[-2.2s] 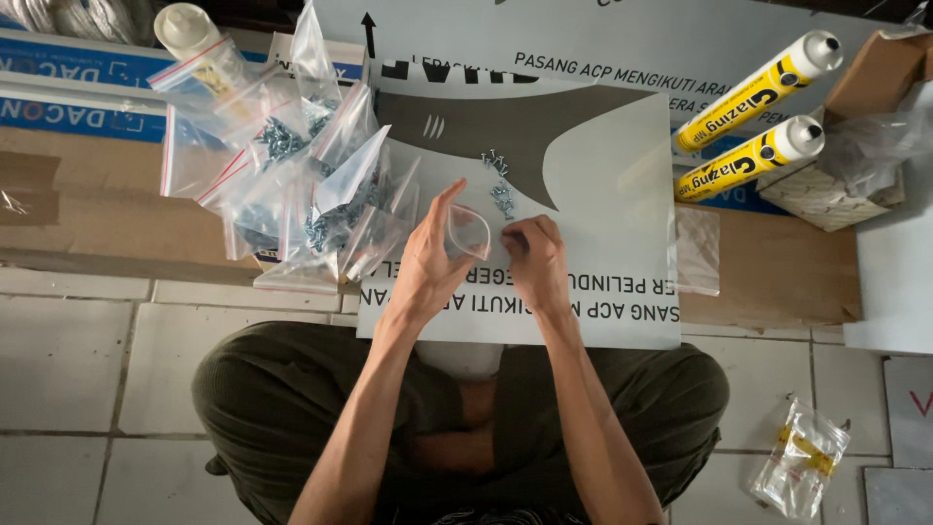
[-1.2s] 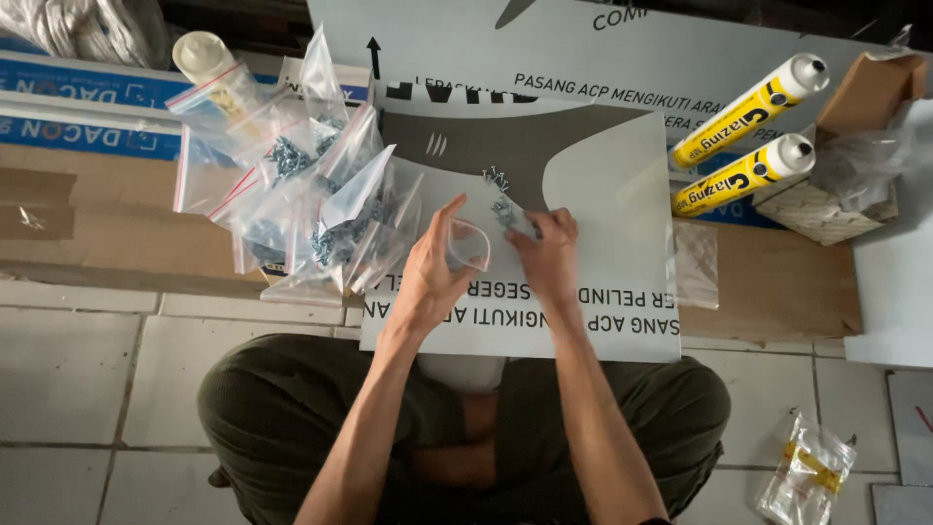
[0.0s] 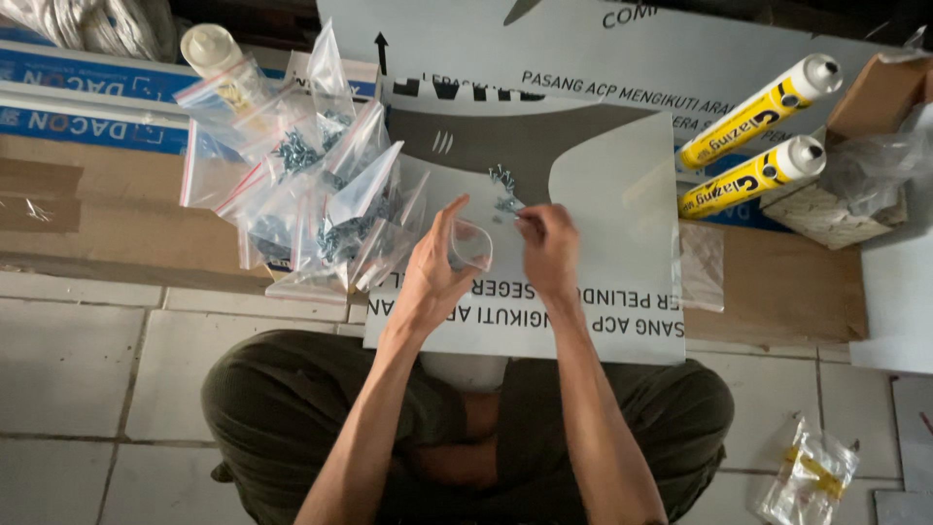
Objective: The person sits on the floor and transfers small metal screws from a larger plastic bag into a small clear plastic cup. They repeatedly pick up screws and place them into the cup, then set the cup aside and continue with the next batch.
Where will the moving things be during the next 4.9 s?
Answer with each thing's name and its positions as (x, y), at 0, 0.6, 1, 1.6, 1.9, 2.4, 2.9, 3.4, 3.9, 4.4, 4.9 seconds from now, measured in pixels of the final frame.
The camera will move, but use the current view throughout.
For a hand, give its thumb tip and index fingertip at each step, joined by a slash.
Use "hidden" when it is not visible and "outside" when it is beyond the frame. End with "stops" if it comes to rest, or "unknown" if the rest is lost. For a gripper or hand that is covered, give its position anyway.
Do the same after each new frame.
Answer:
small clear zip bag: (469, 246) (454, 243) (449, 243) (455, 245) (470, 246) stops
left hand: (480, 264)/(466, 199) (469, 261)/(449, 192) (464, 258)/(441, 193) (472, 261)/(451, 195) (482, 264)/(468, 198) (480, 266)/(463, 201) (481, 267)/(464, 204) (485, 267)/(468, 202) (476, 267)/(462, 201) (472, 268)/(454, 202) (480, 267)/(464, 203)
right hand: (519, 217)/(520, 215) (499, 213)/(502, 204) (503, 223)/(504, 214) (497, 247)/(490, 245) (500, 230)/(486, 224) (506, 213)/(508, 209) (528, 240)/(530, 237) (527, 227)/(531, 222) (505, 230)/(505, 223) (472, 271)/(479, 269) (485, 242)/(485, 228)

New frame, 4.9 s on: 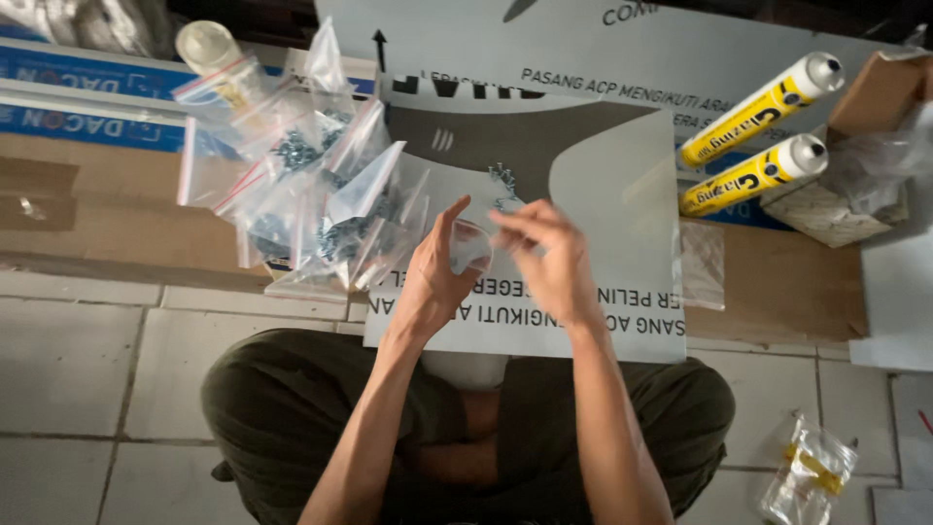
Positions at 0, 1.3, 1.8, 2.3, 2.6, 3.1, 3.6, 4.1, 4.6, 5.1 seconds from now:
right hand: (489, 239)/(488, 225) (506, 236)/(507, 228) (515, 213)/(519, 205) (532, 206)/(534, 204) (527, 207)/(532, 203) (506, 220)/(510, 220) (506, 191)/(523, 183) (523, 166)/(527, 159) (485, 248)/(483, 225) (511, 191)/(518, 184)

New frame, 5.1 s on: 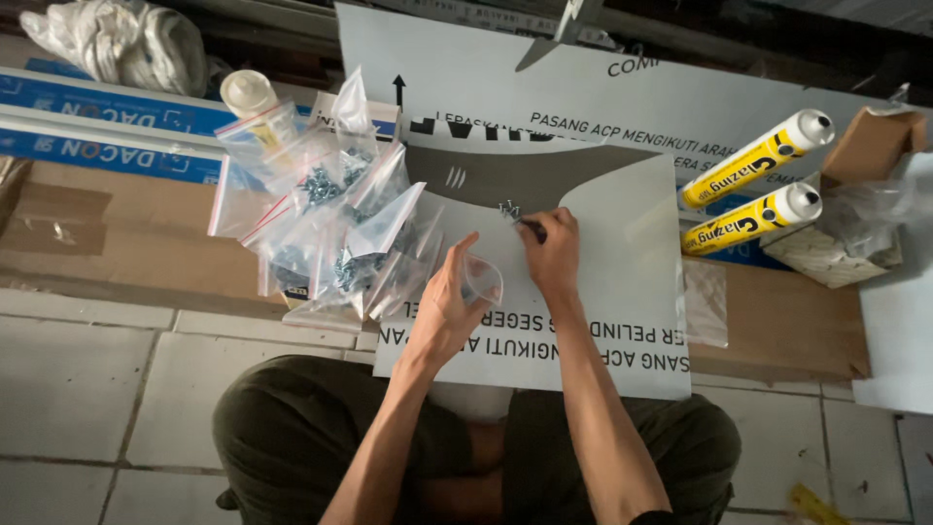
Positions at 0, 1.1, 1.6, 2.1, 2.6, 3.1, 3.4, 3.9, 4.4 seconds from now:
small metal screws: (510, 210) (510, 210) (510, 210) (510, 210) (510, 210) (510, 210) (510, 210) (514, 227) (512, 254)
right hand: (518, 227)/(525, 221) (520, 246)/(522, 239) (530, 226)/(535, 211) (518, 218)/(521, 213) (520, 220)/(527, 217) (490, 278)/(485, 274) (516, 218)/(528, 193) (512, 226)/(519, 225) (505, 247)/(512, 243)

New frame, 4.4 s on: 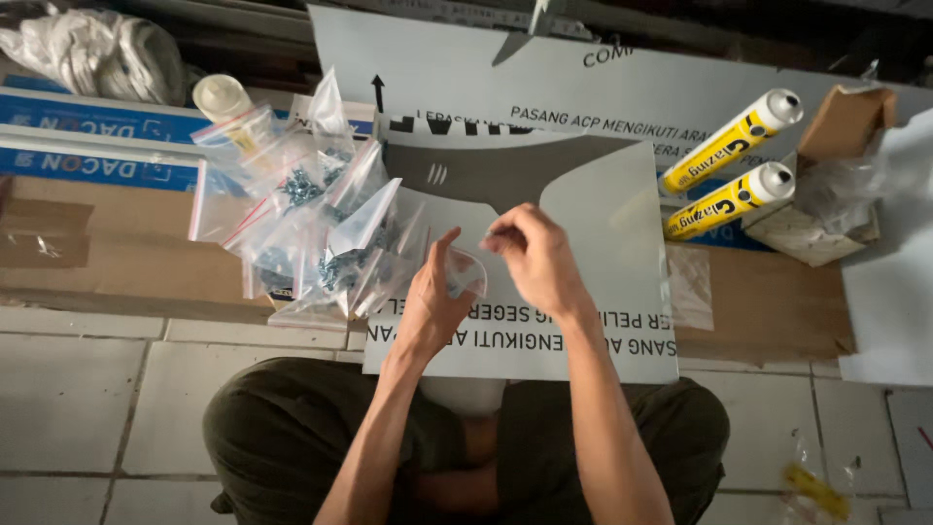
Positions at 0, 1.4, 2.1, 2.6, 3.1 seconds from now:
small clear zip bag: (464, 274) (476, 279) (488, 283) (507, 281) (518, 287)
left hand: (475, 289)/(458, 232) (453, 265)/(462, 256) (480, 269)/(484, 277) (482, 269)/(483, 280) (505, 270)/(503, 280)
right hand: (484, 239)/(491, 234) (499, 266)/(492, 265) (491, 275)/(496, 278) (529, 263)/(527, 268) (536, 269)/(541, 279)

